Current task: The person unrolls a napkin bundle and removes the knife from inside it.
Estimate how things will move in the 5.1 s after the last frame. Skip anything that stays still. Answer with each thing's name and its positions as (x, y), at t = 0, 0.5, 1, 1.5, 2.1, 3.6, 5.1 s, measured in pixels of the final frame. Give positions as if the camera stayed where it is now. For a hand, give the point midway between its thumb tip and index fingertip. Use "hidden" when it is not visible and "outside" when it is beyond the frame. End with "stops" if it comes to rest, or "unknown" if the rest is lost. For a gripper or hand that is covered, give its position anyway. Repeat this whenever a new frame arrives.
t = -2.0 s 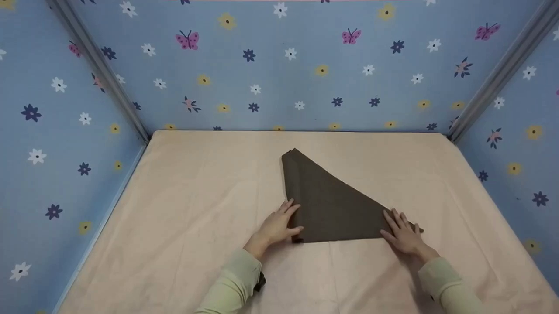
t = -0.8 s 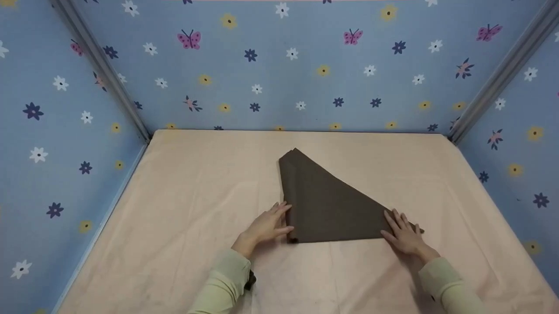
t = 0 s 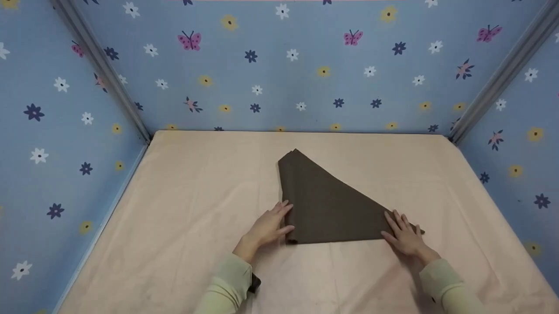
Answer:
left hand: (287, 212) (293, 211) (300, 214) (297, 216) unknown

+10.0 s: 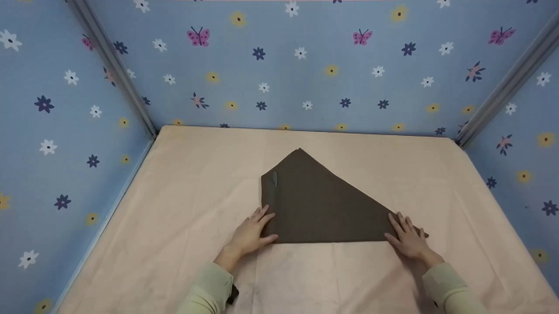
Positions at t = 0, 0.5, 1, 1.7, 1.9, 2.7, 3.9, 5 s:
silver table knife: (275, 181) (274, 181) (271, 182) (268, 183) (267, 184) stops
left hand: (270, 221) (267, 220) (262, 220) (256, 220) (254, 221) (260, 218) (269, 211) (262, 213)

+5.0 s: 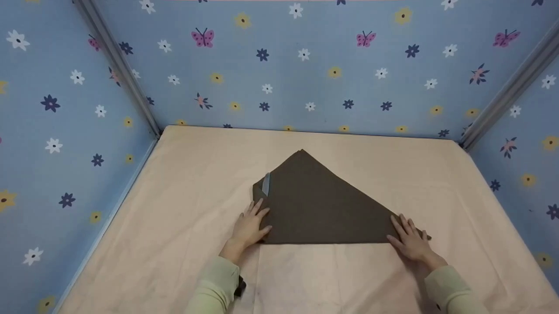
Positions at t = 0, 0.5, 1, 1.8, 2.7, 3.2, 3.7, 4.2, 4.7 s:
silver table knife: (266, 187) (264, 187) (262, 188) (260, 189) (256, 190) stops
left hand: (264, 213) (261, 213) (258, 213) (252, 211) (246, 211) (241, 212) (246, 209) (253, 209) (252, 210)

